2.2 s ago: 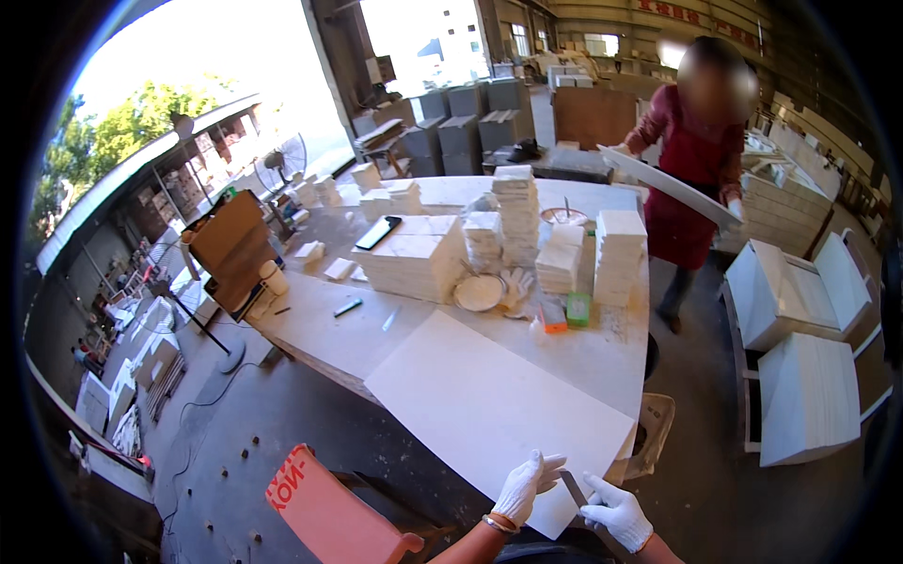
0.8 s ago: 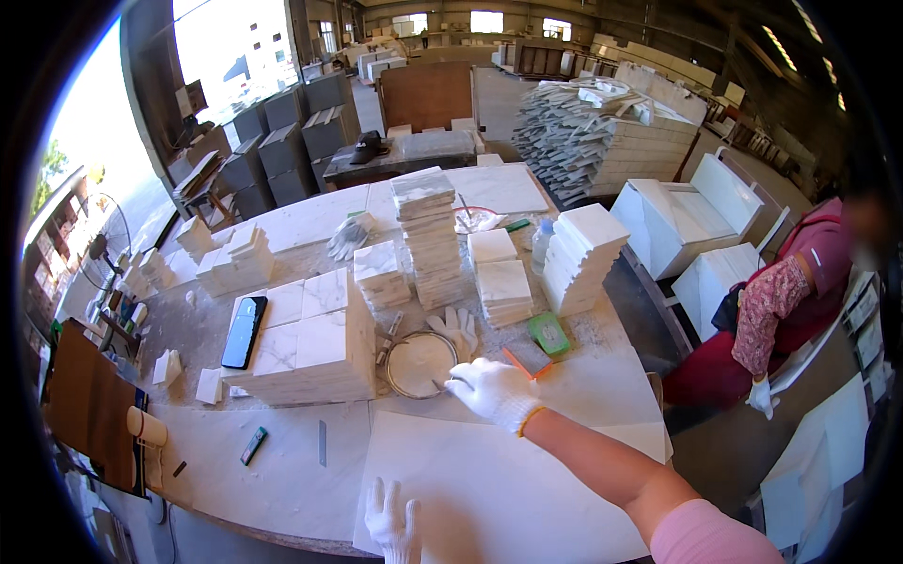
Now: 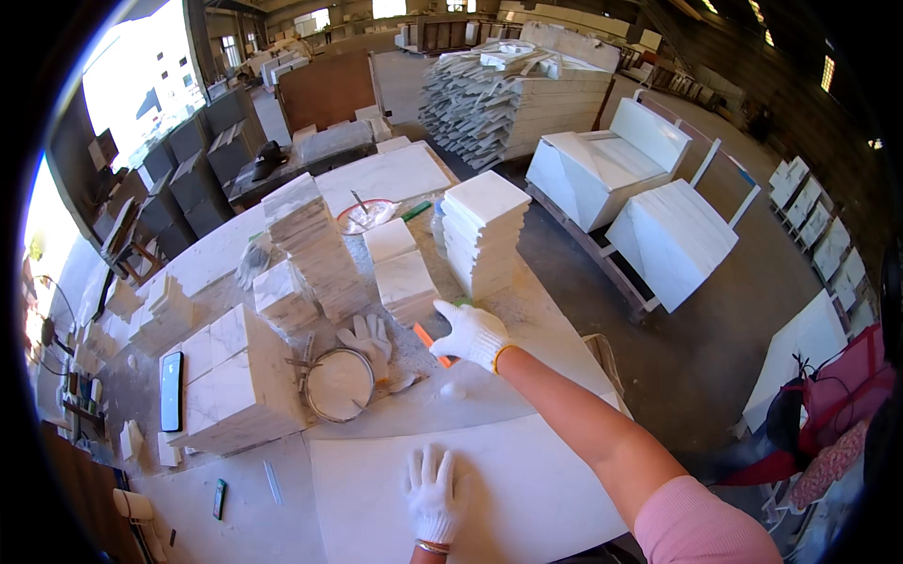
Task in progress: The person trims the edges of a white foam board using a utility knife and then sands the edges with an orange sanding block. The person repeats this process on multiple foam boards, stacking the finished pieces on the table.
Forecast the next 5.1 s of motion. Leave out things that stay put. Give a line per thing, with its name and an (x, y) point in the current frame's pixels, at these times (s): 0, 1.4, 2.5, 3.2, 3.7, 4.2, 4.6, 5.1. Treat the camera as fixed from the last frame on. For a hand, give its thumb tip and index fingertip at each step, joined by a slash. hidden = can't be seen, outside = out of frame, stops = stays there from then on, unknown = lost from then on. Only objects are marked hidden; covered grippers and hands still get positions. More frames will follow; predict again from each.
large white rectangular board: (473, 493) (473, 493) (473, 493) (473, 493) (473, 493) (473, 493) (486, 489) (526, 490)
orange sanding block: (433, 341) (592, 422) (600, 373) (602, 443) (604, 437) (645, 432) (625, 483) (649, 477)
left hand: (465, 480)/(449, 456) (488, 446)/(465, 422) (496, 441)/(476, 416) (489, 445)/(468, 422) (495, 443)/(472, 420) (362, 488)/(335, 479) (317, 493)/(310, 494) (345, 503)/(324, 504)
right hand: (439, 350)/(442, 303) (603, 448)/(593, 430) (604, 389)/(602, 368) (606, 451)/(600, 433) (607, 448)/(603, 428) (657, 431)/(655, 401) (640, 483)/(626, 459) (663, 477)/(642, 455)

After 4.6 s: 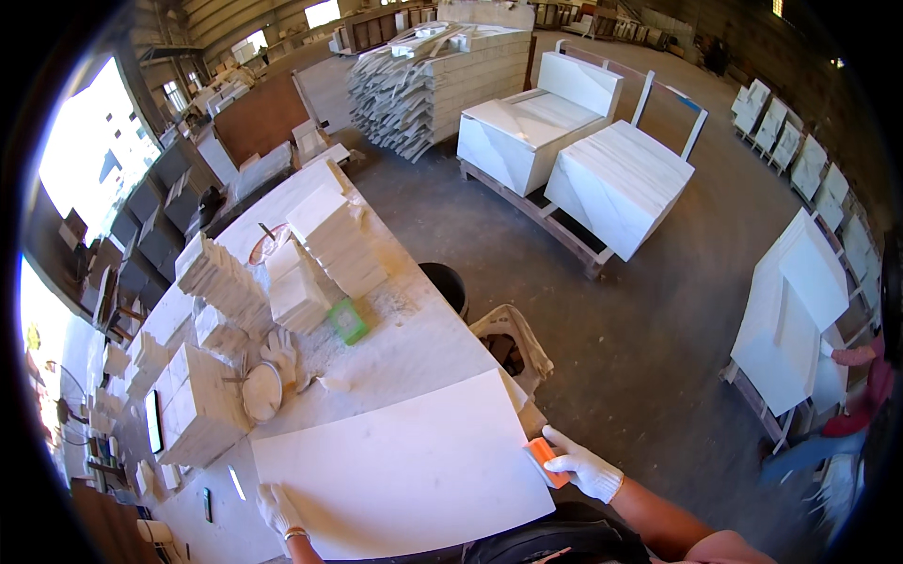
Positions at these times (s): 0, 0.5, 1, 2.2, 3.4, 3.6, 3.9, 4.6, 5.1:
large white rectangular board: (402, 472) (433, 473) stops
orange sanding block: (547, 462) (576, 454) (567, 367) (537, 367) (538, 368) (543, 371) (542, 381) (539, 355) (515, 359)
left hand: (273, 486)/(270, 488) (290, 492)/(280, 495) (367, 422)/(339, 405) (406, 405)/(378, 385) (405, 405)/(376, 385) (408, 404)/(379, 383) (403, 406)/(375, 386) (408, 404)/(379, 385) (396, 402)/(362, 390)
right hand: (548, 465)/(546, 436) (578, 458)/(563, 431) (568, 365)/(567, 342) (535, 367)/(538, 340) (538, 361)/(536, 345) (538, 366)/(542, 343) (540, 380)/(539, 352) (537, 349)/(535, 337) (515, 362)/(501, 359)

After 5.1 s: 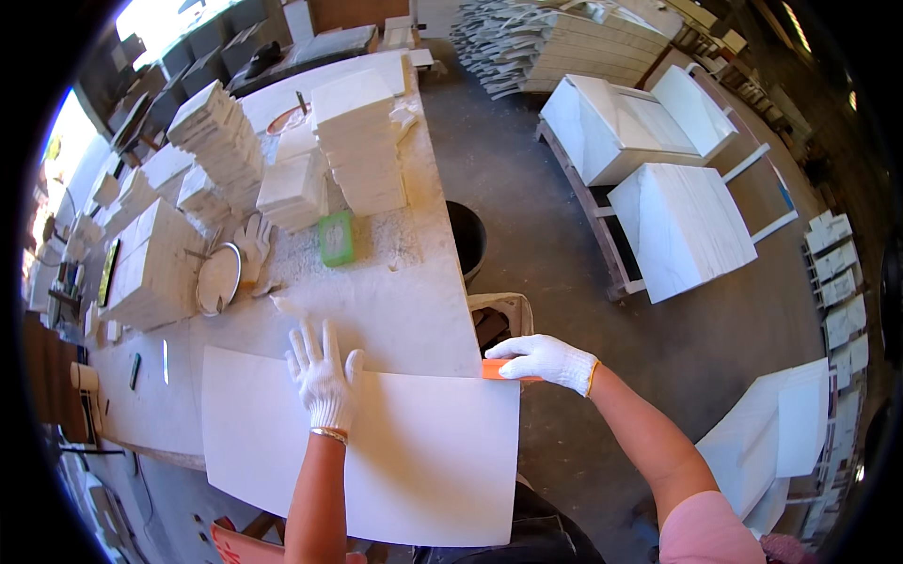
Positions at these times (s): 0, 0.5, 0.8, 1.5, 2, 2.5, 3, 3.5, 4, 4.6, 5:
large white rectangular board: (360, 451) (360, 451) (360, 451) (372, 452) (383, 450) stops
orange sanding block: (505, 369) (516, 369) (557, 367) (556, 391) (518, 371) (523, 371) (513, 369) (533, 373) (536, 376) (516, 366) (514, 366)
left hand: (355, 353)/(324, 324) (345, 356)/(312, 335) (303, 407)/(269, 402) (317, 509)/(289, 514) (360, 390)/(317, 376) (373, 380)/(338, 360) stops
right hand: (504, 375)/(490, 360) (509, 369)/(499, 356) (568, 348)/(538, 335) (569, 373)/(541, 375) (519, 377)/(510, 351) (525, 380)/(514, 356) (512, 372)/(502, 358) (532, 379)/(519, 361) (535, 382)/(523, 358) (515, 371)/(503, 355) (514, 371)/(504, 353)

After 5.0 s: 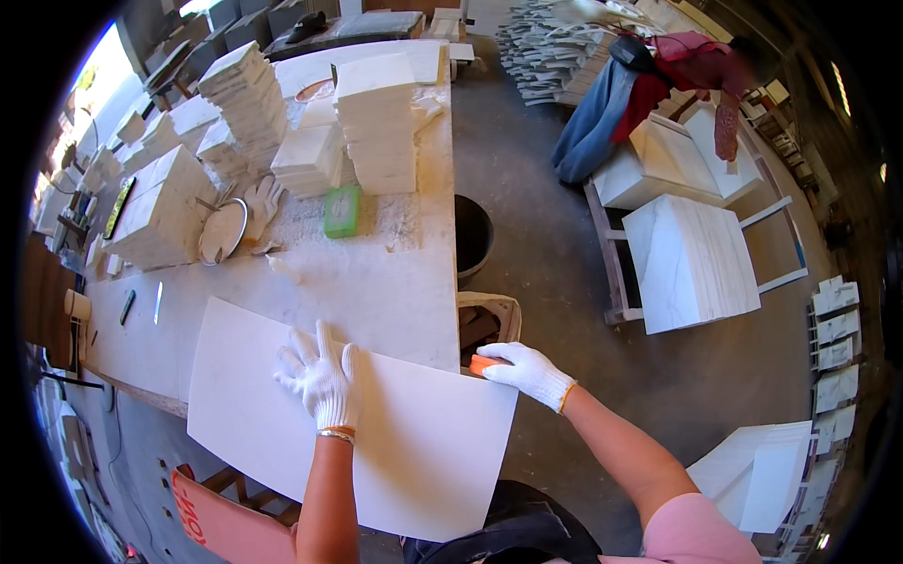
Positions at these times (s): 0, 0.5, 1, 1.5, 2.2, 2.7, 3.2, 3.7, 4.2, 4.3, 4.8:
orange sanding block: (491, 367) (494, 376) (543, 386) (487, 394) (480, 463) (509, 413) (513, 418) (435, 507) (572, 362) (525, 357) (375, 273)
left hand: (347, 349)/(319, 325) (339, 354)/(312, 330) (332, 351)/(305, 327) (322, 347)/(295, 324) (333, 341)/(306, 315) unknown
right hand: (489, 371)/(484, 352) (495, 382)/(485, 360) (552, 378)/(542, 359) (504, 394)/(505, 373) (485, 474)/(500, 443) (503, 427)/(537, 396) (504, 435)/(542, 403) (436, 519)/(440, 477) (579, 358)/(575, 335) (532, 356)/(527, 328) (376, 259)/(386, 253)

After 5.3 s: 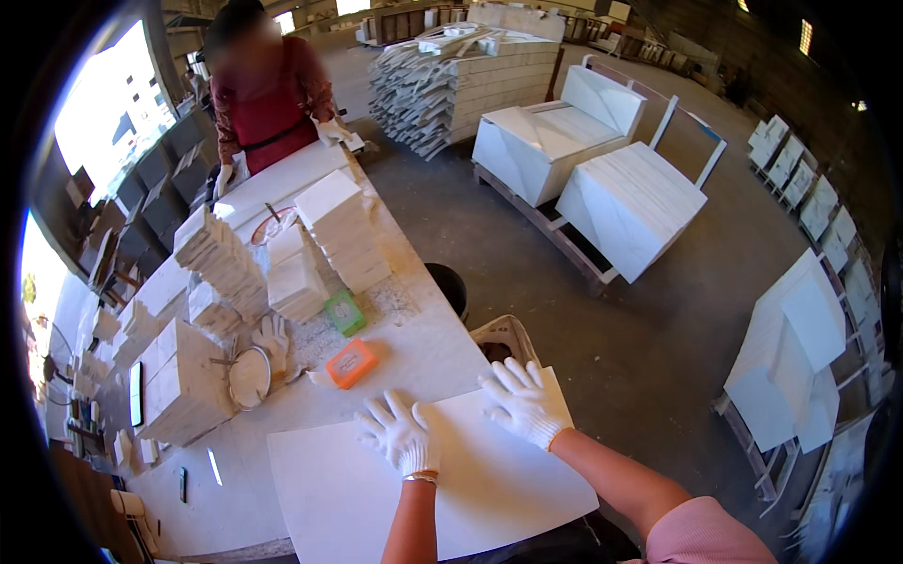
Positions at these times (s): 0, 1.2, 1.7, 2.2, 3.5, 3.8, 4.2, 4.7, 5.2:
large white rectangular board: (435, 479) (435, 472) (443, 468) (431, 465) (368, 420) (407, 430) (426, 459) (429, 471) (414, 447)
left hand: (416, 408)/(388, 393) (382, 431)/(352, 407) (359, 438)/(336, 411) (305, 456)/(273, 439) (178, 465)/(179, 452) (199, 485)/(189, 476) (379, 482)/(363, 462) (358, 503)/(339, 490) (352, 521)/(332, 511)
right hand: (489, 412)/(487, 378) (552, 446)/(550, 438) (568, 481)/(564, 469) (563, 425)/(554, 431) (553, 295)/(524, 295) (556, 318)/(522, 346) (559, 383)/(521, 382) (586, 470)/(557, 459) (566, 436)/(532, 439)

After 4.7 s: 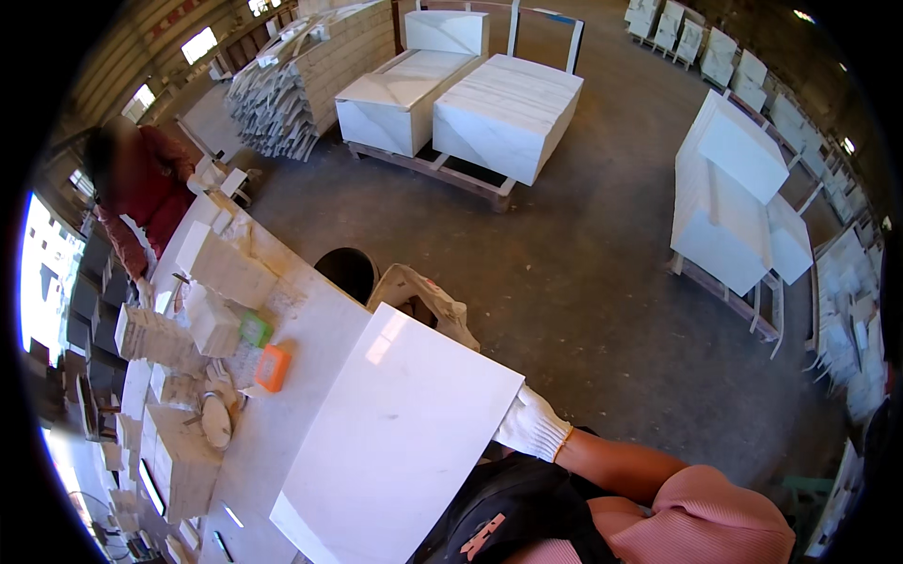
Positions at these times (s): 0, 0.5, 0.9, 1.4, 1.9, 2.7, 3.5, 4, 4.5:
large white rectangular board: (392, 437) (376, 421) (369, 405) (363, 419) (355, 413) stops
thin metal knife blade: hidden hidden (198, 418) (198, 418) (198, 418) (198, 418) (421, 448) (479, 414) (516, 343)
left hand: (348, 491)/(330, 487) (357, 511)/(339, 510) (373, 515)/(357, 511) outside (260, 474)/(251, 470) (216, 439)/(210, 429) (419, 452)/(403, 418) (448, 422)/(448, 401) (442, 399)/(422, 377)
right hand: (512, 379)/(478, 379) (487, 353)/(457, 369) (480, 328)/(467, 375) (412, 371)/(440, 395) (304, 356)/(310, 353) (382, 397)/(390, 402) (428, 455)/(421, 447) (490, 404)/(470, 393) (504, 337)/(497, 347)

